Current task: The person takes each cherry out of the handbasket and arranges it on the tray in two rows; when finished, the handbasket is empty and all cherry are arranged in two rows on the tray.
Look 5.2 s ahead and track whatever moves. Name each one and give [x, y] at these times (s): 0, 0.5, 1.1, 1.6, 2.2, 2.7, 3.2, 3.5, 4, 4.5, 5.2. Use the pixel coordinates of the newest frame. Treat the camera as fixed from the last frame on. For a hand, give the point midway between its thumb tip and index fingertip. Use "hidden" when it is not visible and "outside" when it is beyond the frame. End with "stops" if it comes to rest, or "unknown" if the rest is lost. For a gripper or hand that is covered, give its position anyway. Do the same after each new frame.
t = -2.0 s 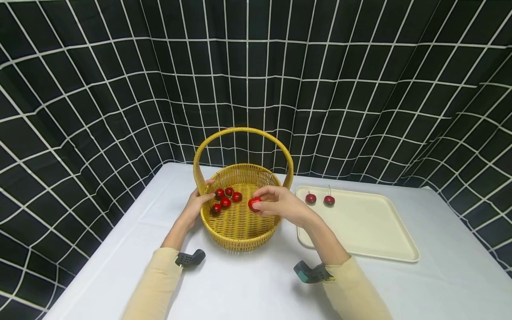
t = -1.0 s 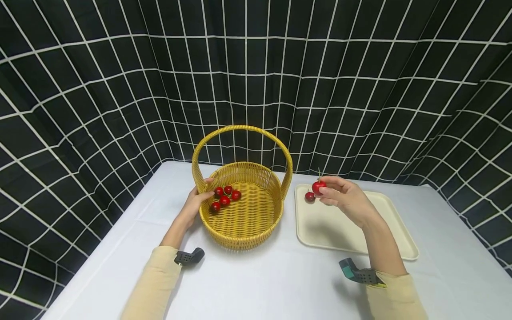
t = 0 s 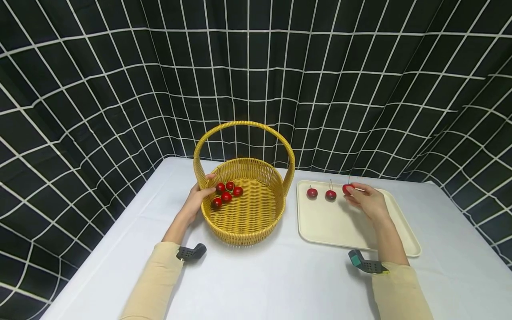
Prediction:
right hand: [353, 186] [356, 195] [356, 194] [357, 195] [363, 194] [371, 196] [374, 190] [370, 187] [344, 188] [310, 187] [270, 180]

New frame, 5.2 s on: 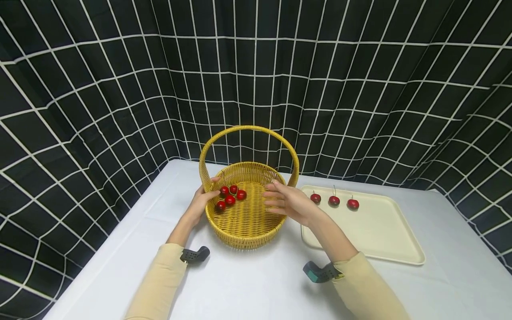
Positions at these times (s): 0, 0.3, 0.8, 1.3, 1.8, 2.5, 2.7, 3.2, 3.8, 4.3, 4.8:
red cherry: [220, 206] [220, 206] [220, 206] [220, 206] [220, 206] [220, 206] [221, 208] [217, 218] [221, 214] [229, 210] [243, 203]
right hand: [274, 184] [264, 187] [258, 190] [252, 192] [240, 194] [229, 198] [227, 201] [220, 214] [222, 210] [232, 208] [247, 201]

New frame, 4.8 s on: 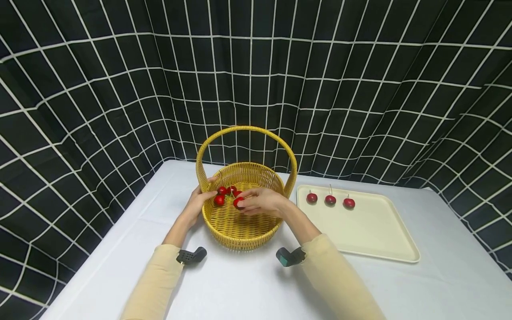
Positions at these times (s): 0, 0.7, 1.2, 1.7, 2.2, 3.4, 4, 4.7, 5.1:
red cherry: [239, 204] [261, 199] [282, 204] [314, 197] [347, 186] [371, 203] [368, 207] stops
right hand: [243, 202] [264, 199] [285, 204] [318, 196] [350, 186] [376, 200] [370, 205] [374, 207] [377, 206]

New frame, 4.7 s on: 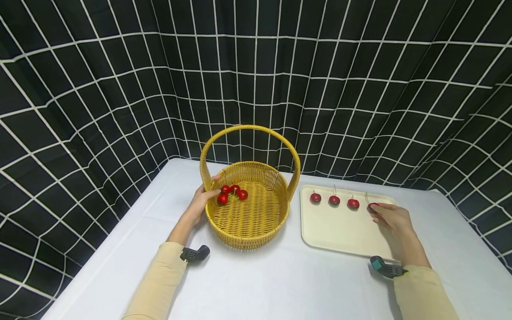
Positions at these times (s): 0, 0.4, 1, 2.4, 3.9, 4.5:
right hand: [378, 208] [382, 207] [388, 208] [383, 187] [283, 188] [264, 180]

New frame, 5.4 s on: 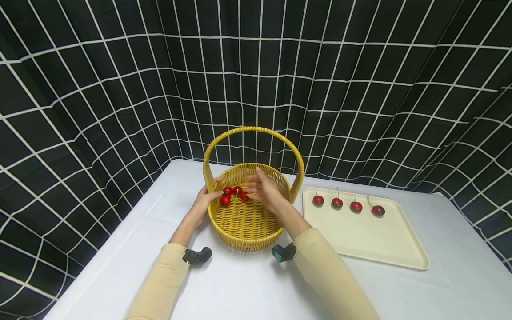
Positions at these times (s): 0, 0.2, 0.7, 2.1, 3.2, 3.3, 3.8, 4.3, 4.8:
red cherry: [244, 196] [244, 196] [244, 196] [231, 215] [225, 225] [225, 226] [229, 229] [228, 222] [236, 207]
right hand: [257, 173] [256, 171] [253, 174] [239, 207] [230, 224] [230, 225] [233, 230] [233, 221] [241, 207]

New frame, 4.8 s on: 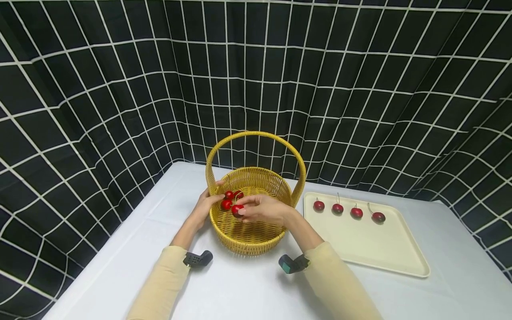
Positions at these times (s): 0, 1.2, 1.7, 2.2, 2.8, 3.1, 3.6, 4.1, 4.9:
red cherry: [238, 211] [281, 222] [313, 218] [316, 222] stops
right hand: [242, 211] [285, 222] [316, 218] [323, 221] [324, 224] [324, 224] [326, 224] [328, 223] [330, 222]

